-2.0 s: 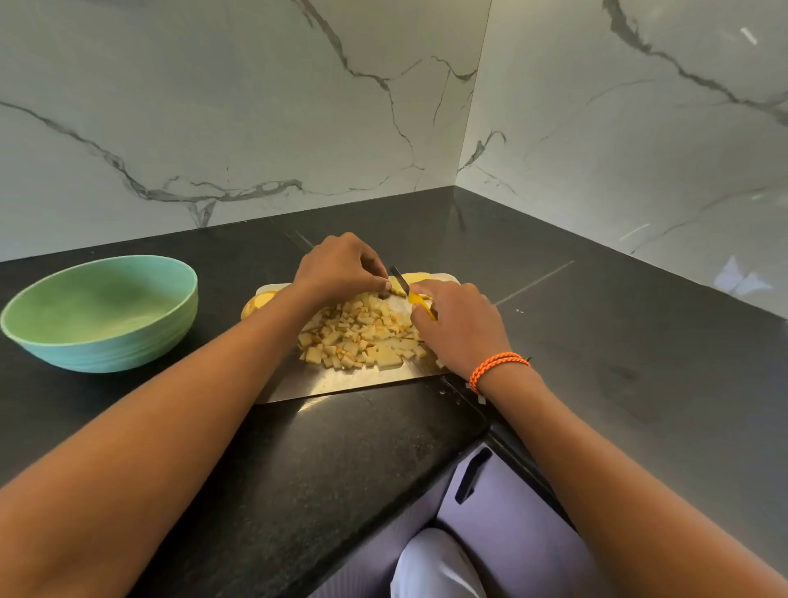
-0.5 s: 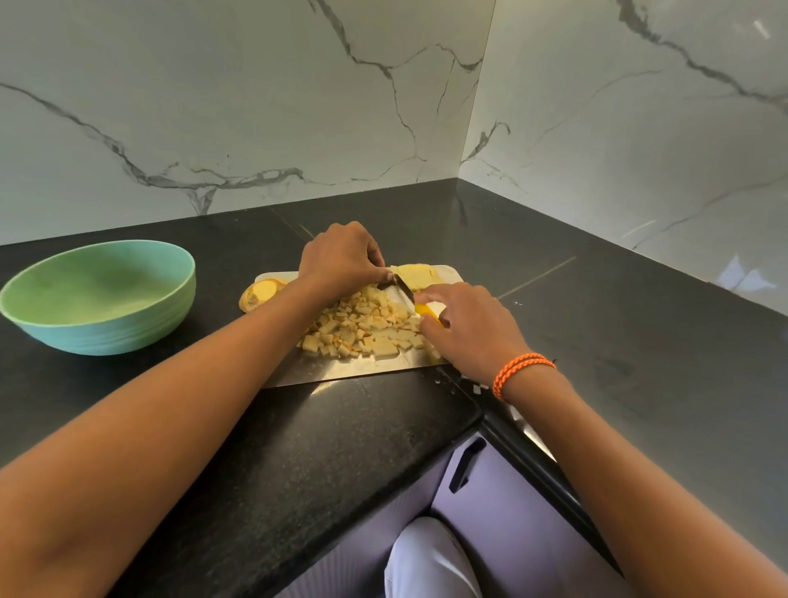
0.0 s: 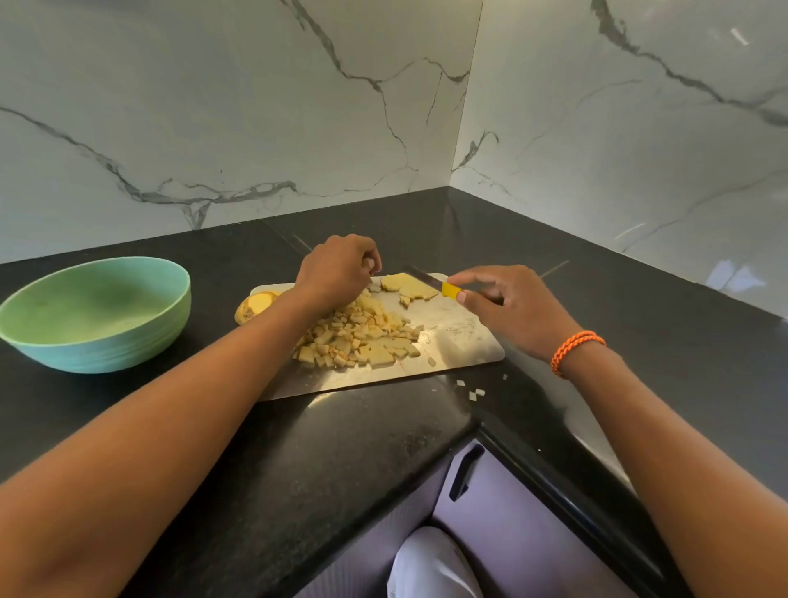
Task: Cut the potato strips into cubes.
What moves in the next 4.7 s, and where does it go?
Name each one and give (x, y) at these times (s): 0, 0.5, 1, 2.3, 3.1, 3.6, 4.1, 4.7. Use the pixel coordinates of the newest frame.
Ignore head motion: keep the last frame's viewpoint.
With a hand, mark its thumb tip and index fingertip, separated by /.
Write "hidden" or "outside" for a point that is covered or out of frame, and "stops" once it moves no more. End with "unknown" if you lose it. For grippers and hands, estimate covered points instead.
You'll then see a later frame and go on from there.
yellow-handled knife: (449, 290) (444, 299) (463, 306) (406, 319) (427, 304) stops
bunch of potato strips: (408, 287) (403, 298) (396, 302) hidden hidden hidden hidden hidden
small potato slice: (259, 301) (259, 301) (259, 301) (259, 301) (259, 301) (259, 301) (260, 304) (273, 277)
left hand: (366, 255)/(376, 265) (376, 268)/(394, 266) (372, 266)/(393, 285) (362, 266)/(384, 284) (365, 270)/(372, 266) (346, 265)/(353, 264) (261, 323)/(280, 293) (280, 280)/(293, 272)
right hand: (459, 290)/(449, 280) (459, 298)/(448, 293) (468, 310)/(461, 305) (421, 317)/(402, 301) (447, 303)/(426, 291) stops

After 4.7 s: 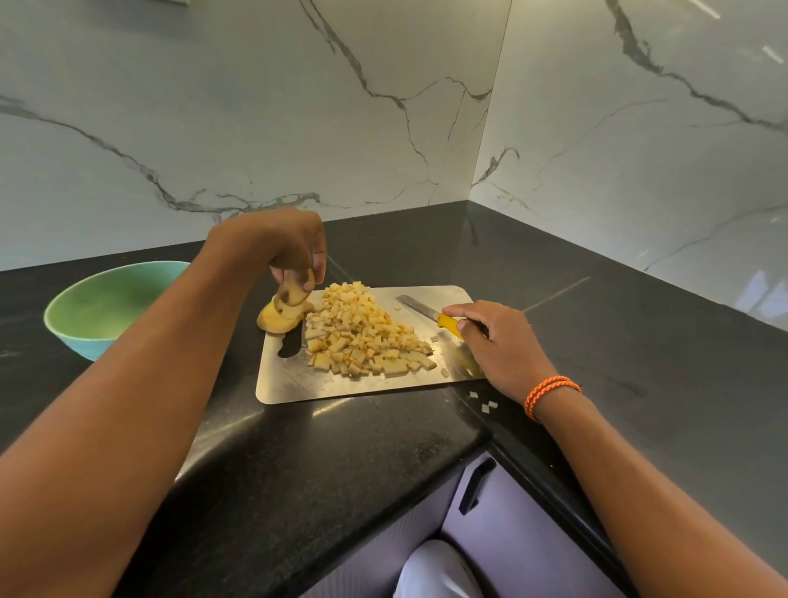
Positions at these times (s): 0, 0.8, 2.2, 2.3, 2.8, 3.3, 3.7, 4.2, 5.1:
yellow-handled knife: (445, 321) (446, 320) (458, 319) (455, 320) (446, 317) (446, 320) (451, 330) (464, 320) (448, 336)
small potato slice: (295, 285) (362, 269) (423, 313) (424, 312) (428, 306) (428, 306) stops
left hand: (302, 287)/(315, 281) (363, 255)/(370, 250) (434, 302)/(422, 291) (431, 303)/(422, 287) (434, 298)/(419, 285) (429, 297)/(417, 289) (427, 295)/(413, 287) stops
right hand: (466, 317)/(445, 308) (468, 314)/(448, 305) (458, 320)/(462, 307) (454, 321)/(458, 312) (450, 317)/(447, 304) (448, 319)/(446, 305) (452, 331)/(447, 312) (468, 326)/(461, 299) (444, 338)/(441, 315)

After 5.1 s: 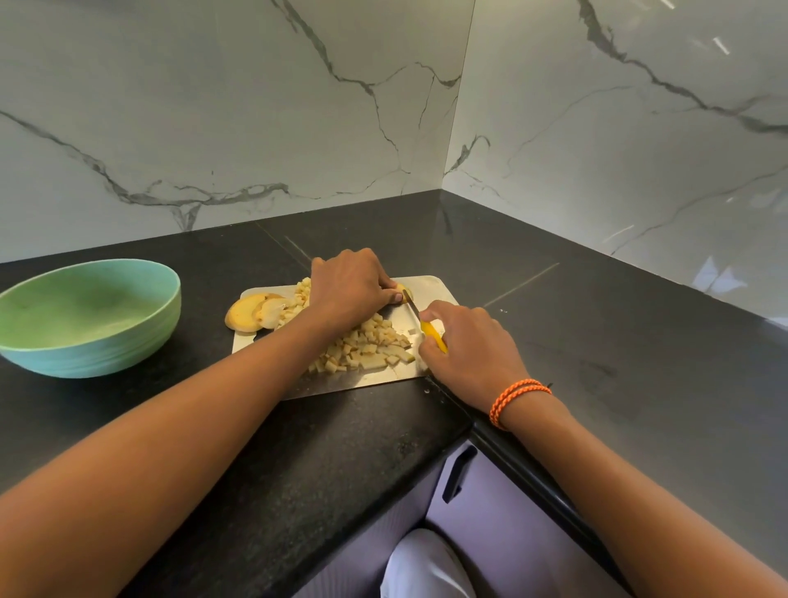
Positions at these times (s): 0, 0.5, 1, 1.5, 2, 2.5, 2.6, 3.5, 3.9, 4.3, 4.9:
yellow-handled knife: (426, 327) (421, 306) (416, 312) (436, 327) (411, 304) (429, 329) (436, 332) (412, 310) (437, 337) (451, 300) (446, 303)
left hand: (400, 284)/(386, 277) (396, 285)/(385, 281) (397, 282)/(379, 282) (396, 285)/(381, 281) (394, 283)/(382, 279) (394, 285)/(381, 281) (393, 286)/(382, 282) (393, 282)/(383, 285) (393, 284)/(383, 286) (396, 283)/(390, 285) (403, 287)/(403, 280)
right hand: (422, 329)/(418, 307) (421, 311)/(418, 292) (411, 313)/(408, 295) (434, 332)/(432, 312) (409, 307)/(406, 288) (427, 335)/(424, 315) (434, 340)/(430, 317) (406, 313)/(402, 295) (436, 339)/(430, 318) (449, 305)/(444, 284) (446, 305)/(442, 282)

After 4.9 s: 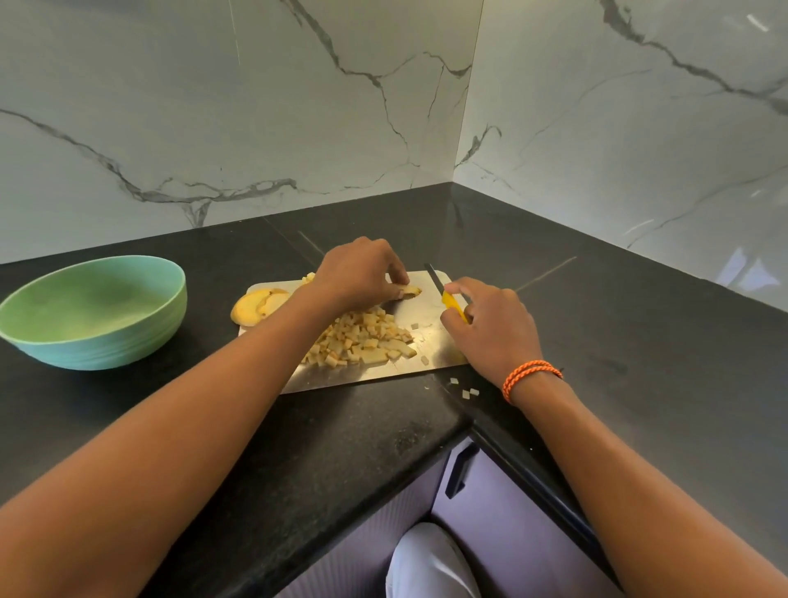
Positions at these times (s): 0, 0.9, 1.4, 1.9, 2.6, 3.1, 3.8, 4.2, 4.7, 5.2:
yellow-handled knife: (448, 298) (432, 307) (429, 307) (441, 325) (436, 288) (430, 304) (442, 327) (429, 303) (425, 309) (432, 301)
left hand: (407, 282)/(407, 275) (386, 278)/(388, 274) (406, 280)/(399, 272) (403, 277)/(394, 271) stops
right hand: (447, 300)/(445, 277) (433, 304)/(431, 283) (430, 305)/(425, 286) (441, 328)/(433, 302) (439, 289)/(433, 268) (430, 306)/(427, 281) (442, 327)/(435, 303) (428, 305)/(425, 278) (422, 309)/(416, 284) (435, 304)/(429, 278)

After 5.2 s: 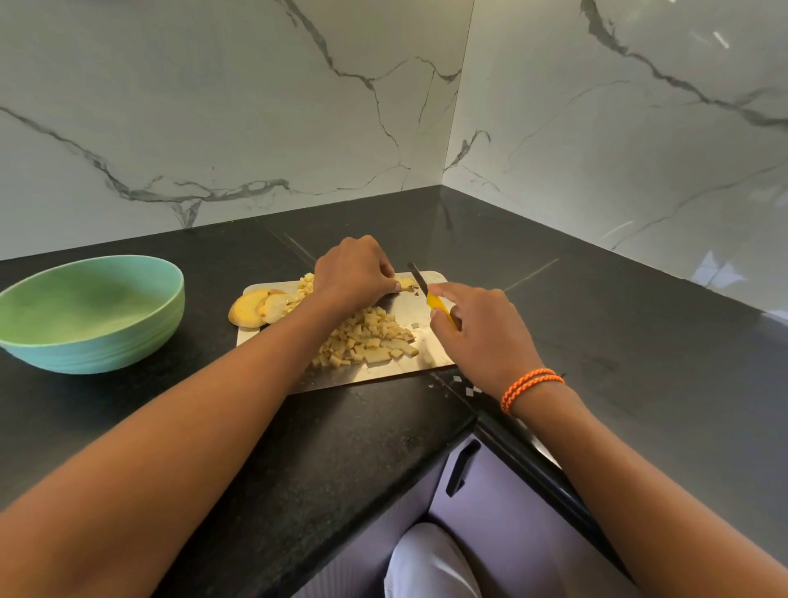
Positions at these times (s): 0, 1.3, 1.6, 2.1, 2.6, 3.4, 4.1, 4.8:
yellow-handled knife: (433, 301) (417, 300) (411, 303) (430, 326) (448, 289) (446, 321) (426, 311) (425, 312)
small potato slice: (408, 285) (398, 283) (401, 283) (402, 285) (401, 285) (383, 301) hidden hidden
left hand: (398, 278)/(390, 276) (383, 276)/(380, 275) (384, 276)/(380, 275) (388, 277)/(380, 279) (376, 268)/(388, 274) (362, 269)/(387, 287) (288, 273)/(294, 267) (277, 294)/(280, 286)
right hand: (438, 303)/(430, 278) (419, 301)/(412, 277) (411, 302)/(405, 281) (430, 328)/(419, 305) (453, 291)/(452, 279) (444, 327)/(440, 311) (431, 312)/(423, 294) (430, 313)/(422, 295)

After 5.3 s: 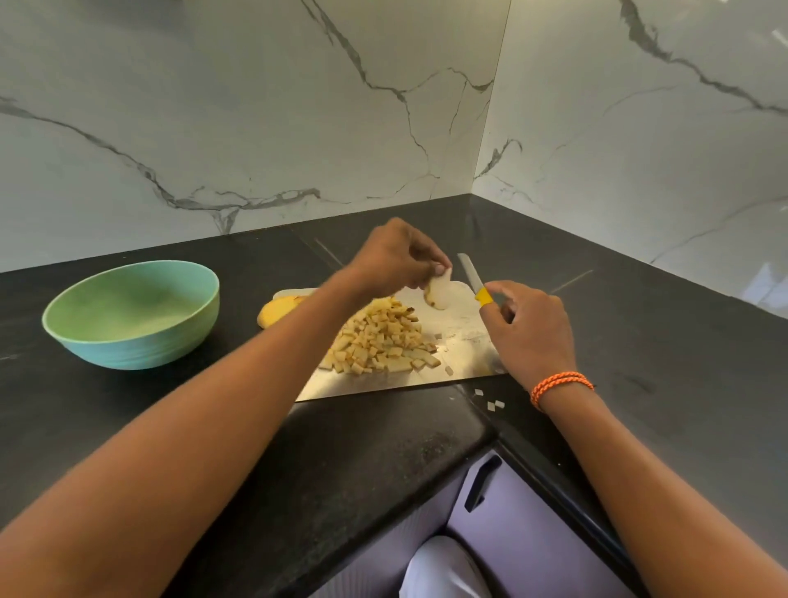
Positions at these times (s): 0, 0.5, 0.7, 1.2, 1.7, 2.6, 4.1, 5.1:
yellow-handled knife: (483, 296) (463, 308) (462, 312) (456, 318) (483, 348) (449, 324) (477, 335) (476, 318)
thin pale potato slice: (437, 289) (440, 310) (437, 306) (436, 305) (434, 300) (429, 301) (431, 297) (438, 298)
left hand: (438, 271)/(444, 265) (441, 302)/(435, 294) (436, 298)/(426, 289) (436, 298)/(424, 291) (432, 295)/(421, 288) (428, 293)/(414, 291) (422, 291)/(415, 292) (431, 292)/(425, 290)
right hand: (486, 295)/(483, 282) (468, 312)/(466, 301) (466, 314)/(462, 295) (461, 319)/(454, 299) (485, 351)/(473, 326) (450, 325)/(442, 302) (483, 339)/(469, 314) (477, 317)/(470, 293)

